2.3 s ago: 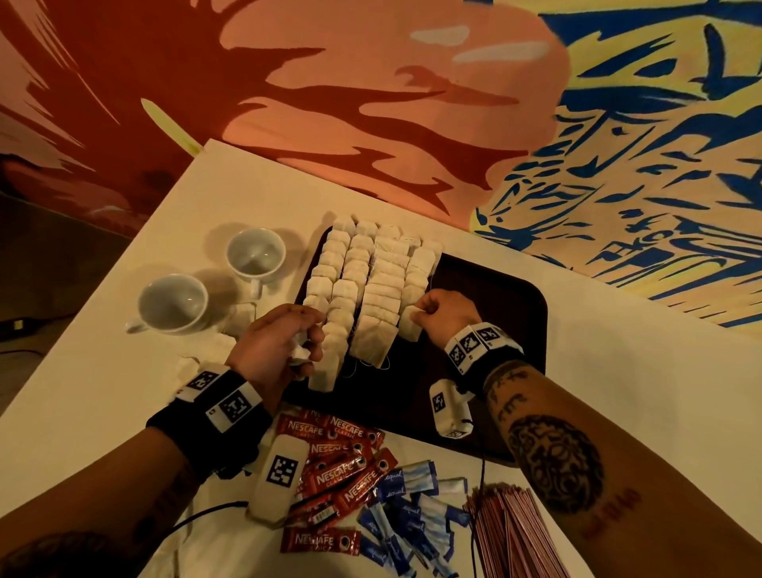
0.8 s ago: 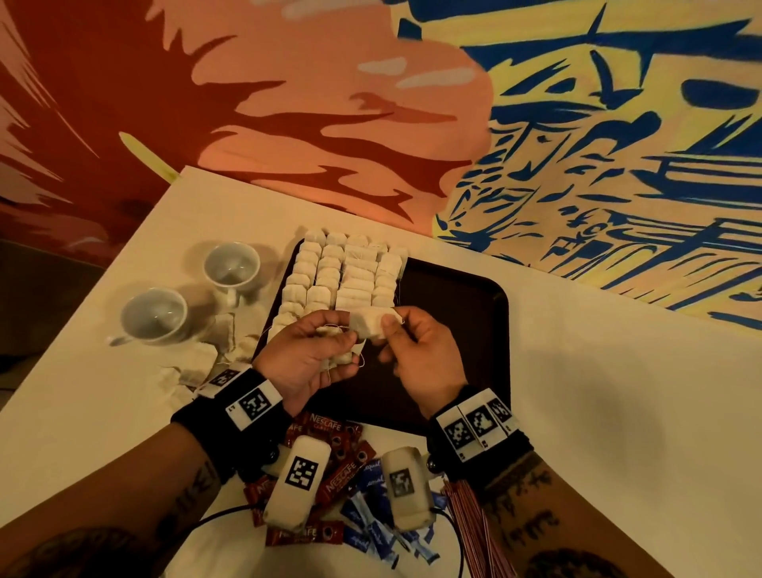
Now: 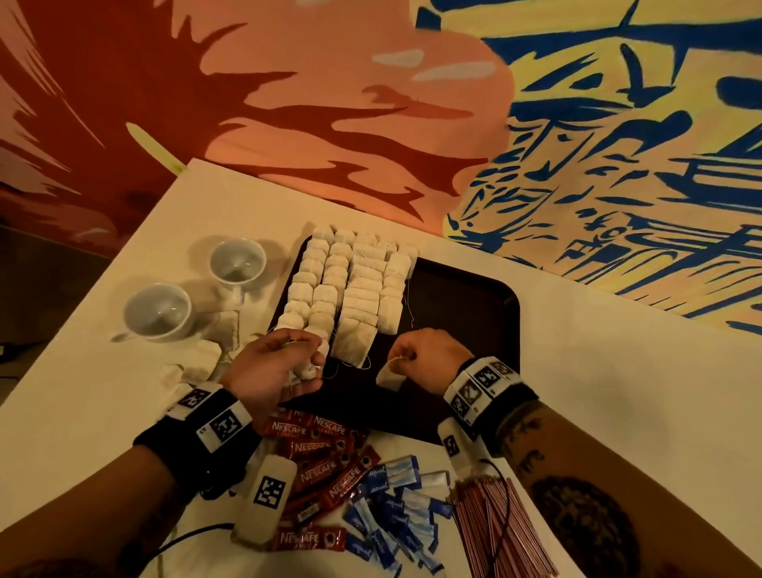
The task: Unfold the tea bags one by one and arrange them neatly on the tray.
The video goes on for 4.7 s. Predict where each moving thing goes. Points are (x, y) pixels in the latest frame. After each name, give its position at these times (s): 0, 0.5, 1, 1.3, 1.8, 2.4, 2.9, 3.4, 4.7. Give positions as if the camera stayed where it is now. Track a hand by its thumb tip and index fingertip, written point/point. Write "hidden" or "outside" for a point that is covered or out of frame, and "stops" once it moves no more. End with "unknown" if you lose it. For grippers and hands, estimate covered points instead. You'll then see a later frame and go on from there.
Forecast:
white tea bag: (391, 374) (387, 333) (387, 328) (385, 328) (385, 328) (385, 328) hidden hidden hidden
white tea bag: hidden hidden hidden (315, 339) (374, 339) (400, 357) (385, 358) (383, 342) hidden
small bunch of folded tea bags: (305, 367) (296, 359) (305, 355) (305, 369) (347, 367) (315, 380) (305, 368) (306, 356) hidden
left hand: (317, 339)/(322, 342) (306, 333)/(309, 335) (315, 336)/(319, 335) (316, 343)/(325, 325) (387, 358)/(364, 316) (322, 352)/(334, 348) (309, 351)/(321, 338) (308, 341)/(317, 329) (366, 365)/(371, 347)
right hand: (392, 362)/(388, 361) (384, 321)/(391, 317) (390, 322)/(406, 315) (395, 321)/(407, 318) (371, 337)/(372, 337) (399, 343)/(399, 344) (384, 345)/(388, 345) (381, 329)/(384, 325) (371, 362)/(385, 354)

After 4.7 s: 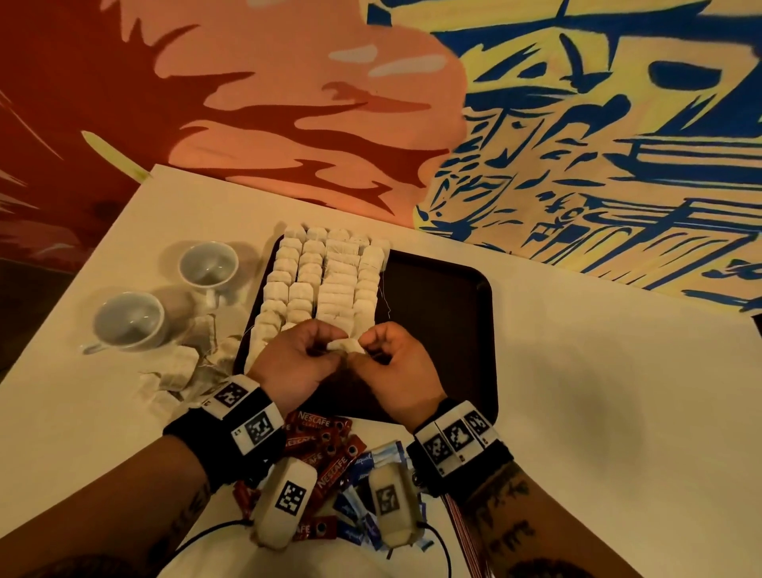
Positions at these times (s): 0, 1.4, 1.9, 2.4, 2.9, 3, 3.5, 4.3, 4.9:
white tea bag: hidden hidden hidden hidden hidden hidden hidden (289, 363) (339, 366)
bunch of folded tea bags: (167, 375) (167, 375) (167, 375) (167, 375) (186, 397) (177, 395) (128, 355) (265, 391) (297, 397)
left hand: (344, 355)/(347, 337) (185, 393)/(193, 387) (172, 514)/(129, 462) (188, 454)/(164, 395) (188, 416)/(178, 393) (184, 409)/(174, 394) (135, 333)/(164, 372) (269, 318)/(304, 335) (317, 363)/(325, 374)
right hand: (347, 351)/(360, 343) (356, 344)/(366, 325) (348, 390)/(361, 381) (352, 383)/(362, 369) (353, 386)/(361, 370) (354, 387)/(361, 369) (353, 374)/(350, 356) (286, 355)/(286, 364) (325, 376)/(331, 380)

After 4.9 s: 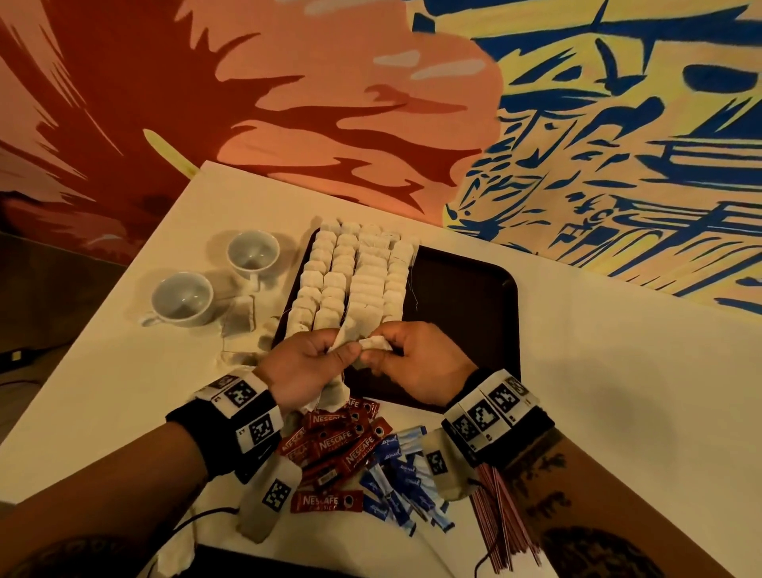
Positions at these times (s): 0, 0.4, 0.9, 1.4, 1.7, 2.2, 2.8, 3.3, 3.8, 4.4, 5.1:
white tea bag: (374, 344) (392, 357) (386, 352) (388, 343) (388, 342) (389, 341) (390, 340) hidden hidden hidden hidden
white tea bag: hidden hidden hidden hidden (349, 327) (372, 336) (399, 358) (388, 360) stops
white tea bag: hidden hidden hidden hidden hidden hidden hidden hidden hidden (341, 357) (387, 324)
bunch of folded tea bags: (336, 369) (317, 369) (313, 374) (326, 372) (336, 390) (344, 377) (324, 388) (320, 386) (323, 383) (322, 379) (348, 381)
left hand: (354, 341)/(361, 351) (319, 322)/(334, 331) (315, 331)/(327, 343) (339, 331)/(342, 345) (359, 339)/(363, 344) (364, 331)/(371, 331) (336, 334)/(341, 341) (329, 331)/(332, 342) (333, 329)/(336, 338) (339, 313)/(349, 326) (389, 329)/(387, 334)
right hand: (361, 353)/(366, 357) (395, 348)/(390, 352) (382, 346)/(389, 341) (377, 332)/(393, 315) (346, 325)/(353, 324) (372, 338)/(377, 333) (400, 349)/(399, 348) (395, 346)/(392, 345) (392, 346)/(401, 343) (388, 321)/(399, 321) (403, 327)/(407, 333)

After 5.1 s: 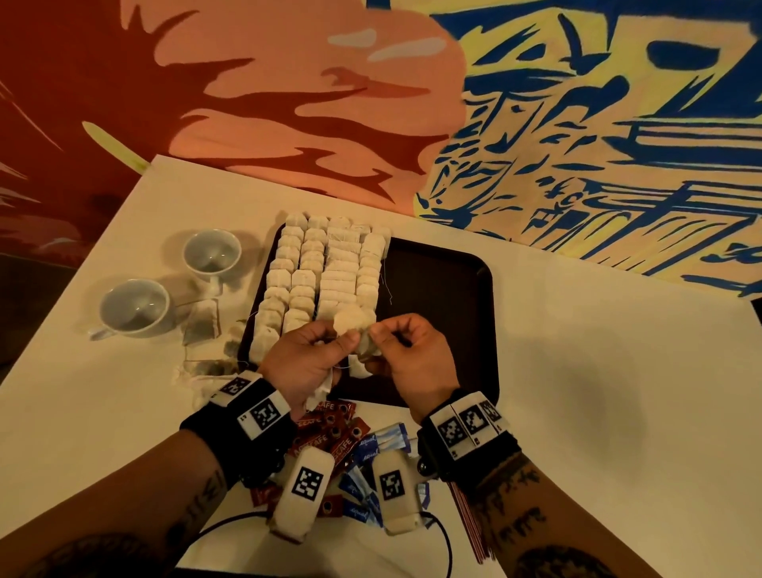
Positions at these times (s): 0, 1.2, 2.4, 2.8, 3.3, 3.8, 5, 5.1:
white tea bag: (355, 325) (375, 344) (361, 366) stops
white tea bag: hidden hidden hidden (317, 345) (356, 315) (400, 273) (395, 237) (395, 234)
bunch of folded tea bags: (321, 384) (318, 353) (293, 363) (295, 367) (322, 360) (334, 310) (296, 315) (301, 309)
left hand: (358, 330)/(357, 335) (313, 332)/(324, 336) (297, 333)/(301, 336) (320, 319)/(326, 315) (352, 308)/(351, 290) (330, 295)/(335, 288) (307, 271)/(311, 278) (309, 271)/(318, 274)
right hand: (373, 327)/(377, 332) (388, 329)/(373, 331) (364, 363)/(352, 362) (360, 367)/(367, 349) (362, 311)/(363, 312) (400, 265)/(402, 264) (362, 242)/(372, 231) (324, 286)/(335, 272)

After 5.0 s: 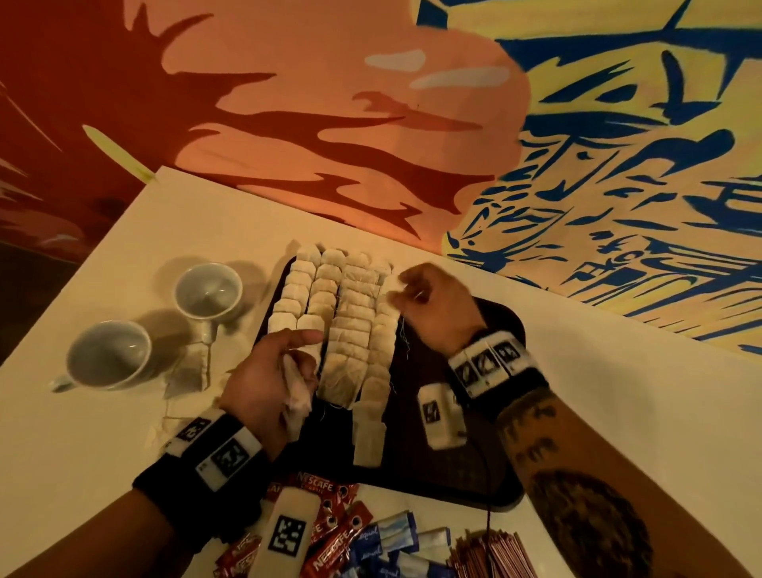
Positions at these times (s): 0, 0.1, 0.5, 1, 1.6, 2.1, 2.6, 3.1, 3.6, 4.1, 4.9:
white tea bag: hidden hidden (346, 399) (408, 352) (460, 307) (418, 352) (413, 309) (416, 299) stops
white tea bag: hidden hidden hidden hidden hidden hidden hidden (330, 396) (390, 384) (420, 368) (412, 318)
bunch of folded tea bags: (296, 391) (303, 384) (333, 414) (343, 448) (321, 441) (296, 434) hidden hidden hidden hidden hidden
left hand: (315, 335)/(319, 344) (317, 335)/(327, 341) (353, 356)/(370, 363) (374, 377)/(373, 375) (341, 346)/(347, 353) (310, 349)/(318, 357) (290, 347)/(305, 348) (315, 345)/(329, 325) (394, 398)/(392, 378) (362, 403)/(369, 380) (277, 402)/(292, 397)
right hand: (383, 295)/(395, 282) (334, 361)/(349, 341) (342, 389)/(349, 394) (404, 376)/(405, 372) (482, 322)/(479, 319) (420, 335)/(417, 338) (414, 293)/(415, 291) (367, 347)/(375, 328) (406, 388)/(404, 380) (426, 355)/(423, 350) (410, 306)/(416, 297)

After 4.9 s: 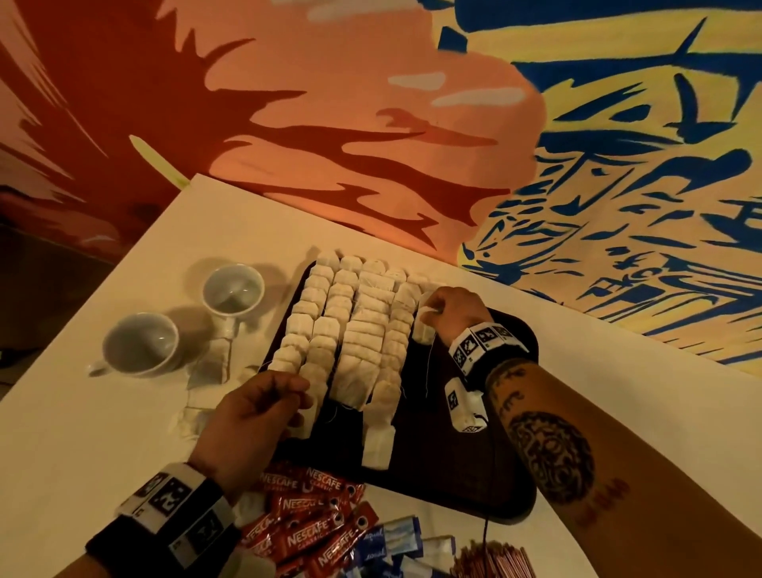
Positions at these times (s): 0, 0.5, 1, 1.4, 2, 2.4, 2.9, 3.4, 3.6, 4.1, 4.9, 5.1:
white tea bag: hidden hidden hidden hidden hidden hidden hidden (181, 457) (257, 464) (299, 488) (344, 439) (374, 426)
bunch of loose tea bags: (195, 421) (195, 421) (195, 421) (195, 421) (195, 421) (195, 421) (232, 439) (162, 458) (227, 462) (278, 464) (254, 451) (178, 470)
left hand: (292, 397)/(306, 393) (168, 433)/(177, 427) outside/(154, 530) outside (132, 557)/(123, 555) (203, 454)/(188, 416) (227, 439)/(213, 428) (192, 444)/(156, 444) (266, 465)/(231, 442) (323, 468)/(315, 433) (290, 454)/(293, 449) (206, 440)/(214, 433)
right hand: (424, 314)/(430, 306) (388, 430)/(391, 429) (403, 452)/(403, 448) (407, 443)/(405, 446) (400, 445)/(406, 442) (403, 445)/(407, 441) (405, 447)/(408, 438) (373, 456)/(368, 449) (278, 480)/(302, 433) (306, 497)/(323, 468) (356, 420)/(355, 424) (383, 408)/(383, 410)

